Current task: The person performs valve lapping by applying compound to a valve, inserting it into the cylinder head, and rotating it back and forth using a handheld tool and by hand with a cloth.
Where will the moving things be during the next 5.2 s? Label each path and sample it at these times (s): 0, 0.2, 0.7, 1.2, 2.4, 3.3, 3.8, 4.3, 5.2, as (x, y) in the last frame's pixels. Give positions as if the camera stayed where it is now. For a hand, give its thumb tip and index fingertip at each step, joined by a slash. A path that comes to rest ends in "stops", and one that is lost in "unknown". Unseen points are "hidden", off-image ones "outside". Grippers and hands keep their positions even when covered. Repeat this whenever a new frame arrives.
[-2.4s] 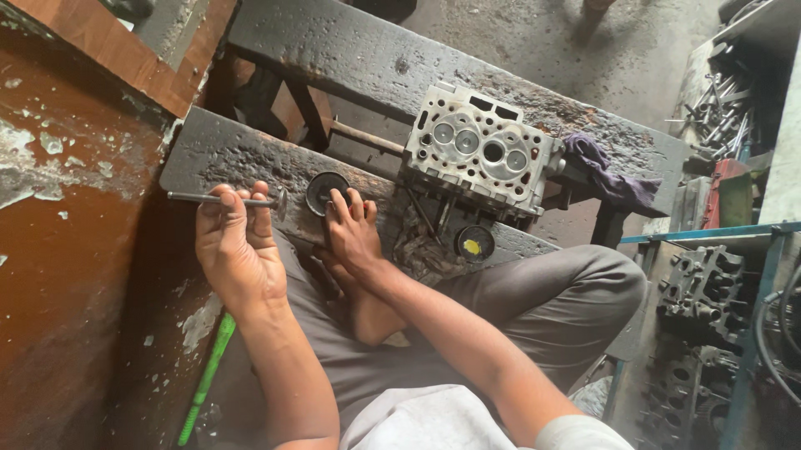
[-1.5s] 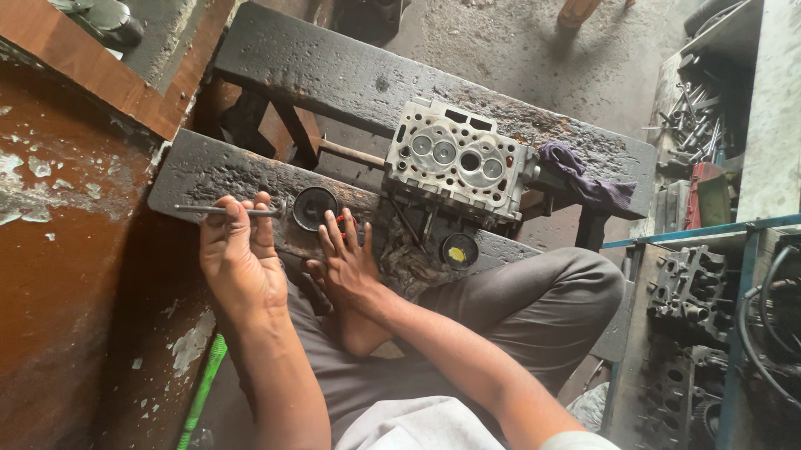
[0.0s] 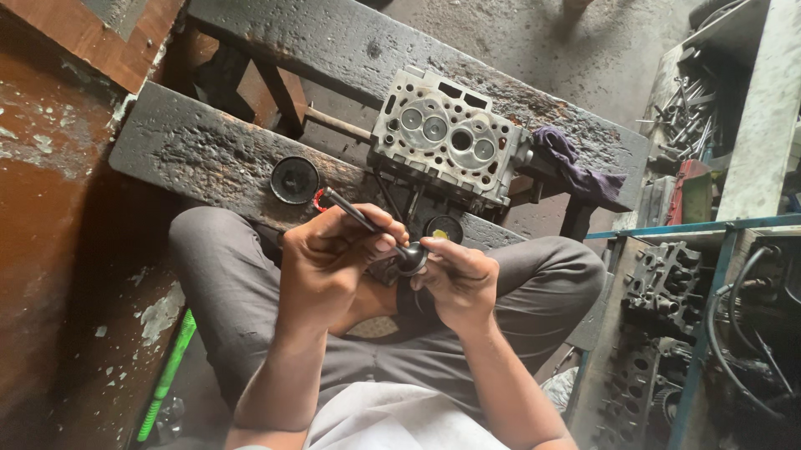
left hand: (388, 238)/(388, 222) (382, 241)/(387, 219) (397, 242)/(383, 236) (389, 243)/(391, 227) (401, 243)/(383, 227) (401, 251)/(383, 233) (384, 251)/(390, 234) (395, 246)/(388, 232) (394, 249)/(386, 234)

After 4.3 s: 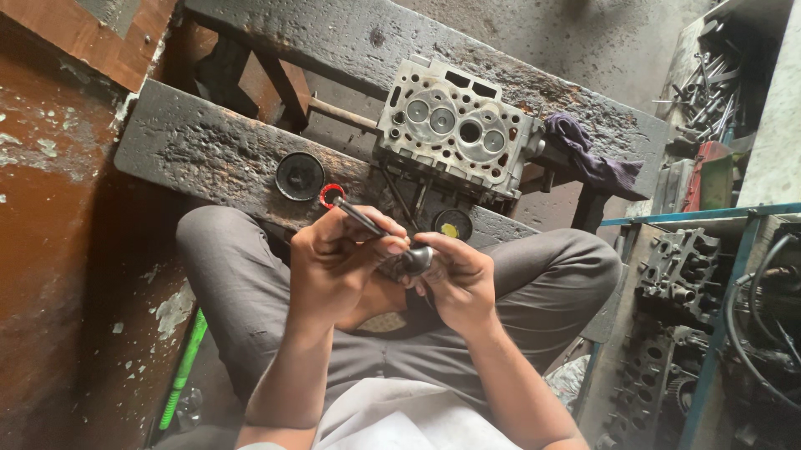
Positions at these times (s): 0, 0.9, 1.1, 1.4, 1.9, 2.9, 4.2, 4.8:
metal engine valve: (382, 233) (380, 235) (378, 239) (377, 233) (380, 241) (545, 127) (483, 120) (471, 126)
left hand: (396, 241)/(389, 228) (395, 245)/(386, 230) (385, 248)/(386, 231) (391, 242)/(383, 226) (395, 248)/(393, 234) (417, 215)/(408, 205) (422, 254)/(401, 227) (404, 228)/(398, 209)
right hand: (423, 264)/(420, 238) (423, 267)/(420, 244) (420, 269)/(412, 245) (425, 269)/(425, 242) (427, 268)/(415, 246) (567, 137)/(672, 129) (472, 124)/(522, 86) (469, 168)/(472, 124)

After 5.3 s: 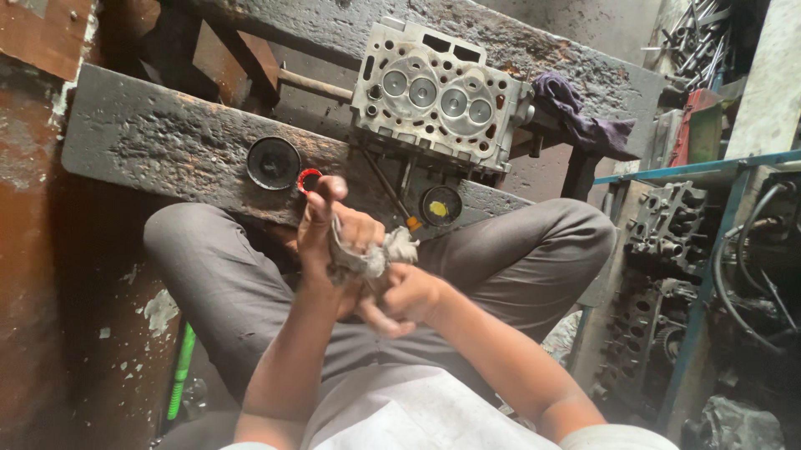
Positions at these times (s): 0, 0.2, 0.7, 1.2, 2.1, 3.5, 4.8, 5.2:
dirty grey rag: (369, 255) (373, 229) (404, 181) (435, 136) (388, 199) stops
valve lapping stick with orange suction cup: (390, 191) (390, 191) (421, 243) (452, 294) (479, 95) (502, 81) hidden (464, 99)
left hand: (310, 200)/(343, 191) (347, 178)/(356, 173) (387, 163)/(378, 149) (496, 162)/(475, 114) (394, 247)/(392, 225) (609, 410)/(618, 388) outside outside
right hand: (368, 296)/(358, 289) (371, 267)/(363, 247) (406, 237)/(405, 235) (496, 302)/(485, 285) (463, 111)/(462, 102) (464, 106)/(469, 90) (504, 6)/outside (499, 76)/(471, 56)

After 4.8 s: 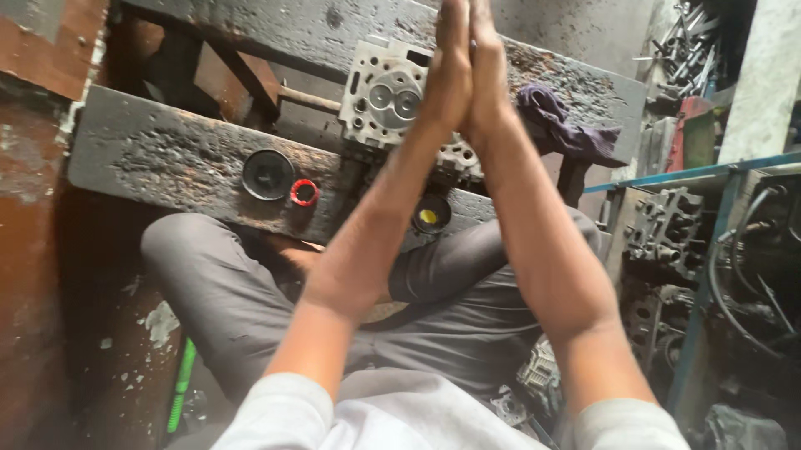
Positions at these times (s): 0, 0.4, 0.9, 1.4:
valve lapping stick with orange suction cup: hidden (451, 102) (471, 119) (624, 60)
left hand: (449, 6)/outside outside (457, 117)/(459, 73) (387, 239)/(368, 229)
right hand: (481, 13)/outside (477, 81)/(453, 61) (557, 18)/outside (595, 63)/(572, 51)

